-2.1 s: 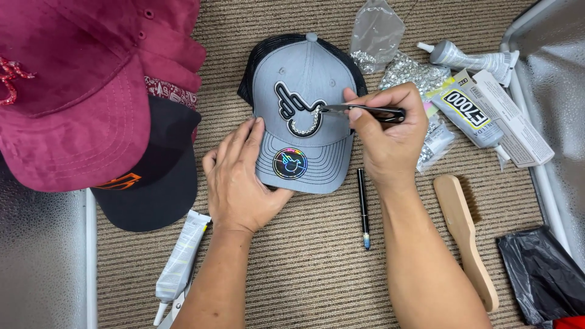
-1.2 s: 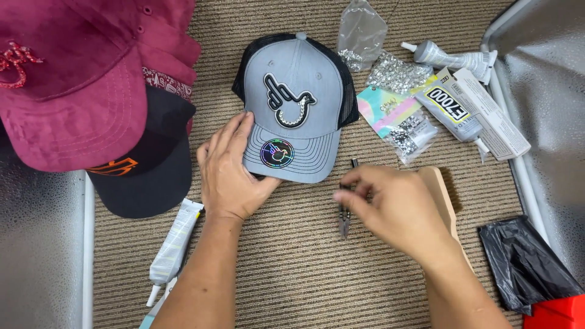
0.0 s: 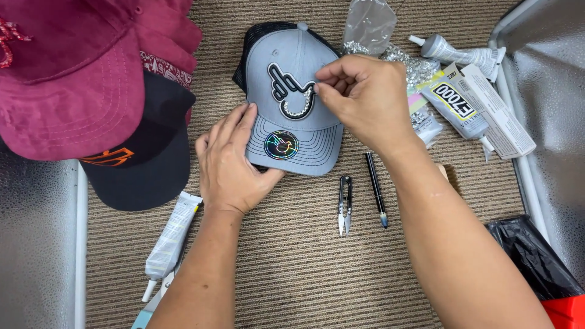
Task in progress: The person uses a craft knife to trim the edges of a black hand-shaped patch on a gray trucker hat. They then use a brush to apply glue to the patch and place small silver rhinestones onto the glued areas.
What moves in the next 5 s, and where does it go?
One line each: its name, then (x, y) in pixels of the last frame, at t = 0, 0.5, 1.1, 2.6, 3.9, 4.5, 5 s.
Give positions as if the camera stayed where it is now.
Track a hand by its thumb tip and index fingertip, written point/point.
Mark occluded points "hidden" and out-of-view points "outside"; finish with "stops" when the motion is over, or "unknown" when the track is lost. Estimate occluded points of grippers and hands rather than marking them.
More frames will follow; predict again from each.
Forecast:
black thread snips: (345, 206) (345, 206) (345, 206) (345, 206) (345, 206) (341, 202) (381, 81)
right hand: (322, 90)/(319, 79) (334, 100)/(319, 84) (415, 94)/(411, 75) (379, 125)/(392, 125) (378, 182)/(394, 181) (341, 202)/(370, 192) (360, 100)/(375, 81)

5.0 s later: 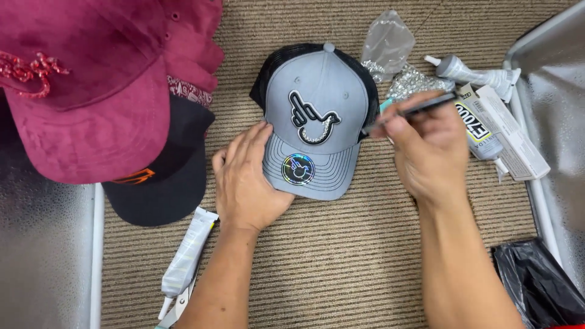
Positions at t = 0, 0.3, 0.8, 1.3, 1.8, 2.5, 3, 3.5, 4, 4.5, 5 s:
black thread snips: (411, 111) (374, 91) (372, 94) (372, 96) (369, 91) (365, 90) (367, 84) (363, 86) (363, 86) (362, 87) (406, 84)
right hand: (387, 128)/(403, 110) (353, 106)/(365, 88) (349, 109)/(365, 91) (347, 109)/(367, 93) (349, 105)/(362, 89) (346, 106)/(358, 89) (352, 100)/(363, 83) (346, 103)/(360, 86) (346, 104)/(358, 86) (344, 105)/(356, 87) (389, 104)/(398, 82)

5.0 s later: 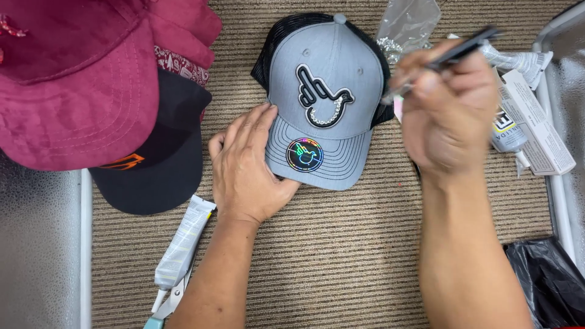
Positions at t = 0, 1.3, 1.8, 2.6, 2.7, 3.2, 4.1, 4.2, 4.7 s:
black thread snips: (441, 63) (370, 231) stops
right hand: (414, 86)/(427, 60) (363, 87)/(362, 82) (378, 95)/(363, 82) (374, 107)/(366, 88) (364, 104)/(363, 91) (356, 90)/(362, 89) (345, 136)/(349, 85) (337, 152)/(351, 88) (392, 190)/(384, 200)

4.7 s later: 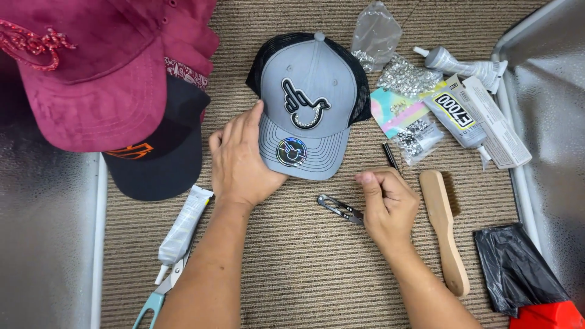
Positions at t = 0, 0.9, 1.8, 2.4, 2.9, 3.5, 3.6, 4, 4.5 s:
gray trucker hat: (307, 105) (313, 112) (326, 105) (316, 103) (317, 106) (312, 102) (304, 107) stops
silver glue tube: (185, 228) (185, 228) (185, 228) (185, 228) (185, 228) (185, 228) (185, 228) (185, 228) (122, 253)
small white glue cap: (161, 275) (161, 275) (161, 275) (161, 275) (161, 275) (161, 275) (161, 275) (161, 275) (108, 298)
left hand: (291, 161)/(262, 101) (302, 189)/(276, 106) (320, 116)/(307, 52) (254, 111)/(256, 92) (259, 171)/(255, 134) (271, 168)/(267, 141) (268, 172)/(262, 141) (275, 174)/(257, 138) (270, 181)/(255, 141)
right hand: (364, 173)/(358, 182) (337, 178)/(355, 153) (341, 175)/(362, 148) (346, 173)/(362, 146) (348, 167)/(349, 163) (352, 166)/(346, 163) (348, 162)/(345, 160) (250, 201)/(240, 186) (145, 248)/(131, 228)

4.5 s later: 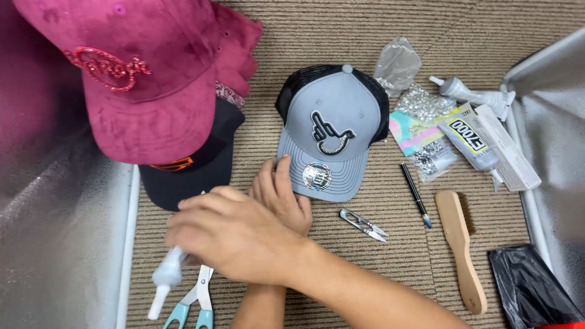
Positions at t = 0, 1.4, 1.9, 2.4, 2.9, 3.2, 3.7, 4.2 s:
gray trucker hat: (331, 133) (331, 133) (331, 133) (336, 114) (334, 97) (340, 111) (349, 115) (349, 115)
silver glue tube: (174, 260) (359, 235) (444, 174) (502, 107) (481, 38) (472, 53) (511, 63) (524, 72)
small white glue cap: (158, 303) (218, 210) stops
left hand: (298, 195)/(287, 157) (322, 227)/(326, 218) (280, 203)/(297, 222) (297, 145)/(291, 141) (275, 117)/(298, 93) (280, 114)/(274, 104) (322, 121)/(303, 97) (456, 149)/(481, 101)
right hand: (195, 256)/(186, 237) (356, 245)/(348, 235) (436, 212)/(445, 155) (502, 142)/(527, 108) (513, 44)/(474, 27) (504, 46)/(468, 36) (548, 59)/(527, 48) (556, 74)/(543, 60)

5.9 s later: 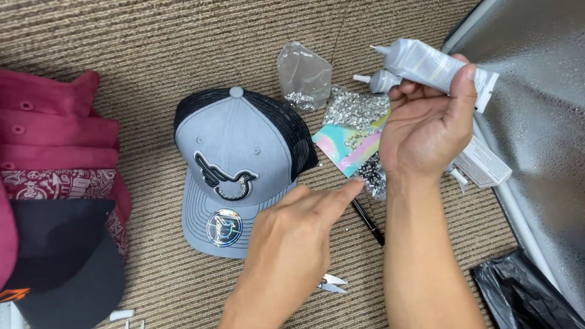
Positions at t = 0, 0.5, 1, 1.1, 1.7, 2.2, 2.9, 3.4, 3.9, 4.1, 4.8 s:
gray trucker hat: (238, 171) (238, 171) (238, 171) (238, 171) (238, 171) (238, 171) (238, 171) (238, 171) (230, 157) (235, 157) (192, 181)
silver glue tube: (437, 70) (438, 67) (445, 66) (447, 67) (445, 63) (442, 61) (425, 64) (415, 61) (395, 75) (396, 85) (325, 141)
left hand: (327, 223)/(353, 181) (339, 235)/(347, 192) (356, 210)/(371, 174) (358, 213)/(373, 170) (342, 234)/(364, 191) (364, 242)/(360, 210) (292, 243)/(285, 186) (232, 275)/(215, 253) (148, 247)/(181, 224) (146, 218)/(180, 199) (65, 268)/(139, 183)
right hand: (472, 76)/(449, 55) (474, 74)/(449, 50) (485, 76)/(457, 50) (485, 76)/(459, 51) (459, 68)/(452, 37) (452, 66)/(454, 34) (410, 66)/(432, 37) (413, 65)/(435, 37) (381, 82)/(403, 48) (380, 86)/(391, 49) (277, 150)/(306, 107)

